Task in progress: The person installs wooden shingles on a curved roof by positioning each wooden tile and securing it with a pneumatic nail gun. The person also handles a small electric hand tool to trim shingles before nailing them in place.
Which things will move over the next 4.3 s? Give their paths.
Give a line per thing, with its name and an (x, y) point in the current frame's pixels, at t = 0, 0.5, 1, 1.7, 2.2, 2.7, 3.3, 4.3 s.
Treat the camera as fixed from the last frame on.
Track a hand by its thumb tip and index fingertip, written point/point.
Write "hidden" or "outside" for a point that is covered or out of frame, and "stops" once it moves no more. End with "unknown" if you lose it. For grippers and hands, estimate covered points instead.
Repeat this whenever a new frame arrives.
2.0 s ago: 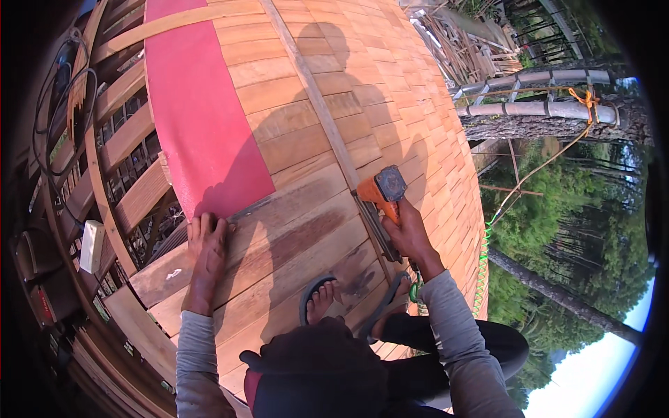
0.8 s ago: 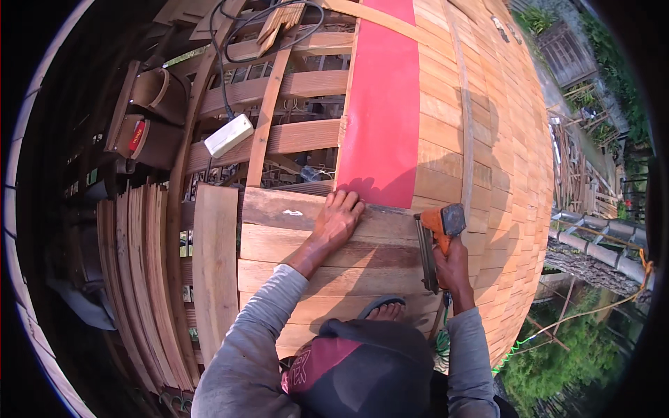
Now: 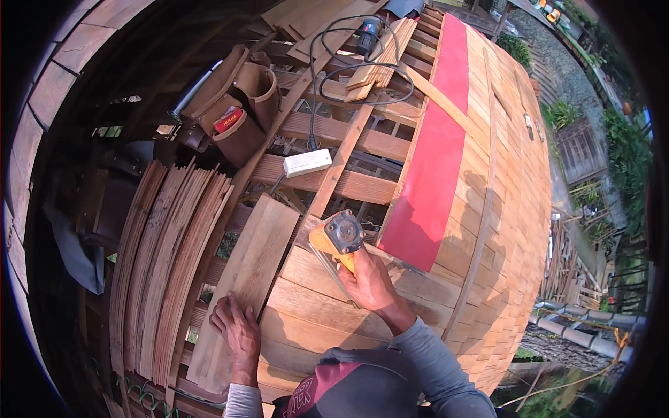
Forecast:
orange pneumatic nail gun: (339, 240) (372, 244) (506, 307) (516, 335) (508, 321) (454, 286) (457, 268) (349, 199)
tan wooden shingle: (246, 284) (247, 280) (390, 217) (392, 249) (386, 244) (378, 242) (369, 237) (378, 238)
wide gray-brown wooden shingle: hidden hidden hidden (274, 246) (274, 246) (274, 246) (274, 246) (249, 281)
left hand: (249, 310)/(229, 293) (249, 305)/(230, 294) (351, 221)/(364, 201) (421, 245)/(426, 243) (425, 250)/(426, 245) (425, 245)/(425, 243) (401, 247)/(407, 237) (249, 307)/(224, 295)
right hand: (342, 268)/(346, 241) (370, 270)/(377, 251) (492, 316)/(496, 311) (504, 346)/(512, 338) (493, 333)/(502, 323) (451, 294)/(457, 287) (451, 277)/(457, 267) (356, 226)/(363, 204)

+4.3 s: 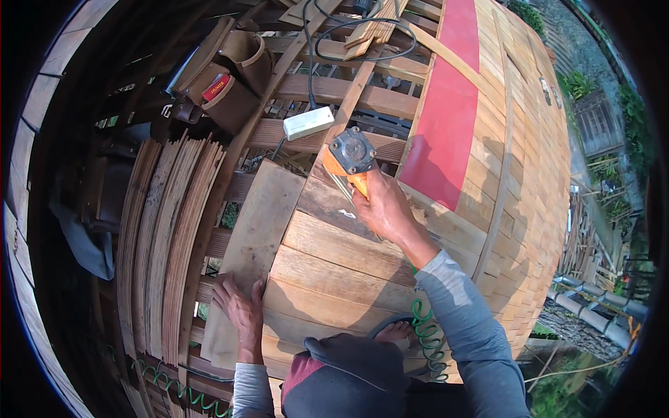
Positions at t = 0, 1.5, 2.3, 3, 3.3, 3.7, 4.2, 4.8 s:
orange pneumatic nail gun: (349, 161) (503, 265) (486, 220) (434, 149) (371, 121) (366, 133) (483, 228) (502, 287)
wide gray-brown wooden shingle: (251, 256) (407, 189) (394, 177) stops
narrow pale wooden shingle: hidden (278, 223) (278, 223) (278, 223) (278, 223) (256, 256) (232, 232) (449, 135)
left hand: (257, 284)/(230, 273) (439, 183)/(440, 173) (439, 180)/(441, 173) (333, 170)/(318, 147) (257, 232)/(239, 217) (249, 287)/(226, 277) (200, 288)/(192, 288) (452, 123)/(450, 120)
right hand: (359, 189)/(365, 165) (496, 273)/(501, 266) (476, 228)/(479, 223) (430, 168)/(434, 154) (372, 142)/(381, 129) (369, 156)/(376, 138) (476, 245)/(480, 230) (492, 297)/(502, 285)

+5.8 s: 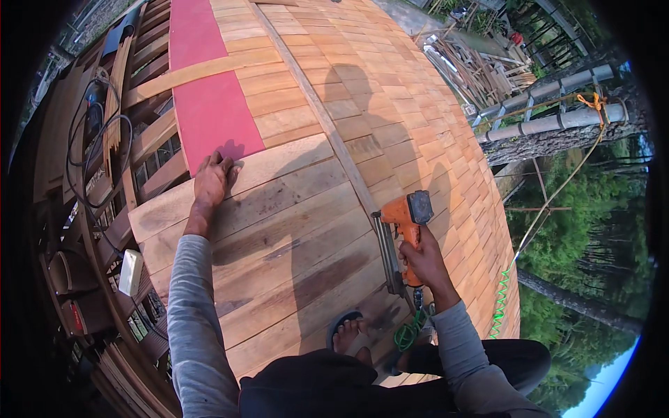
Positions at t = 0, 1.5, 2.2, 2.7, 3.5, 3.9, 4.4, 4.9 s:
orange pneumatic nail gun: (403, 224) (314, 161) (253, 143) (141, 183) (229, 149) (384, 108) (280, 81) (282, 36)
narrow pale wooden shingle: (232, 180) (215, 189) stops
left hand: (236, 168)/(232, 161) (241, 167)/(238, 161) (249, 229)/(218, 208) (259, 235)/(246, 229) (291, 297)/(276, 260) (289, 289)/(285, 258) (280, 293)/(280, 268) (261, 286)/(259, 263)
right hand: (402, 243)/(405, 227) (312, 174)/(316, 158) (256, 161)/(255, 142) (150, 202)/(153, 183) (257, 157)/(241, 137) (414, 117)/(385, 79) (305, 88)/(288, 62) (292, 48)/(286, 32)

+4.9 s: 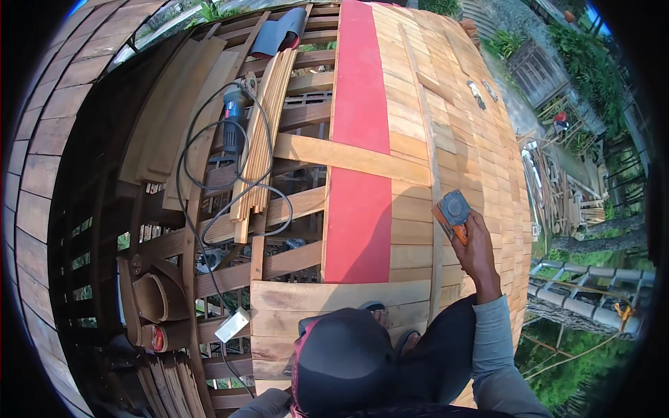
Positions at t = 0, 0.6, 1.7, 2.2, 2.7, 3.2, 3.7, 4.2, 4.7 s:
orange pneumatic nail gun: (453, 215) (437, 221) (466, 234) (464, 237) (453, 239) (466, 237) (470, 239) (465, 239) (456, 242)
blue angle grinder: (233, 113) (233, 113) (233, 113) (233, 113) (233, 113) (233, 113) (236, 107) (224, 113) (100, 178)
black power cord: (230, 176) (230, 176) (232, 184) (189, 186) (161, 172) (187, 163) (187, 163) (187, 163) (140, 192)
left hand: (322, 361)/(330, 346) (314, 223)/(307, 198) (247, 249)/(239, 240) (150, 215)/(150, 220) (105, 212)/(118, 211) (277, 203)/(267, 187) (253, 123)/(223, 115) (235, 128)/(220, 130) (109, 199)/(93, 198)
right hand: (455, 235)/(458, 214) (446, 238)/(443, 219) (472, 252)/(469, 232) (470, 256)/(471, 237) (462, 259)/(461, 238) (472, 259)/(474, 238) (473, 260)/(471, 240) (475, 256)/(470, 240) (466, 256)/(462, 242)

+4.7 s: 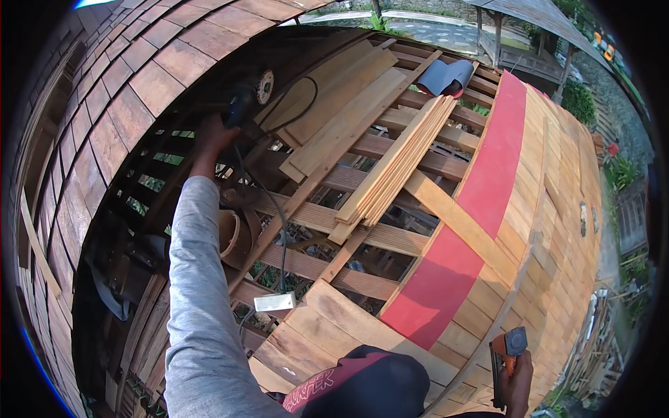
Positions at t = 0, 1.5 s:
orange pneumatic nail gun: (508, 350) (520, 373)
blue angle grinder: (240, 104) (248, 86)
black power cord: (267, 141) (301, 182)
left hand: (237, 127)/(221, 116) (325, 130)/(312, 115)
right hand: (508, 366)/(513, 352) (513, 390)/(527, 373)

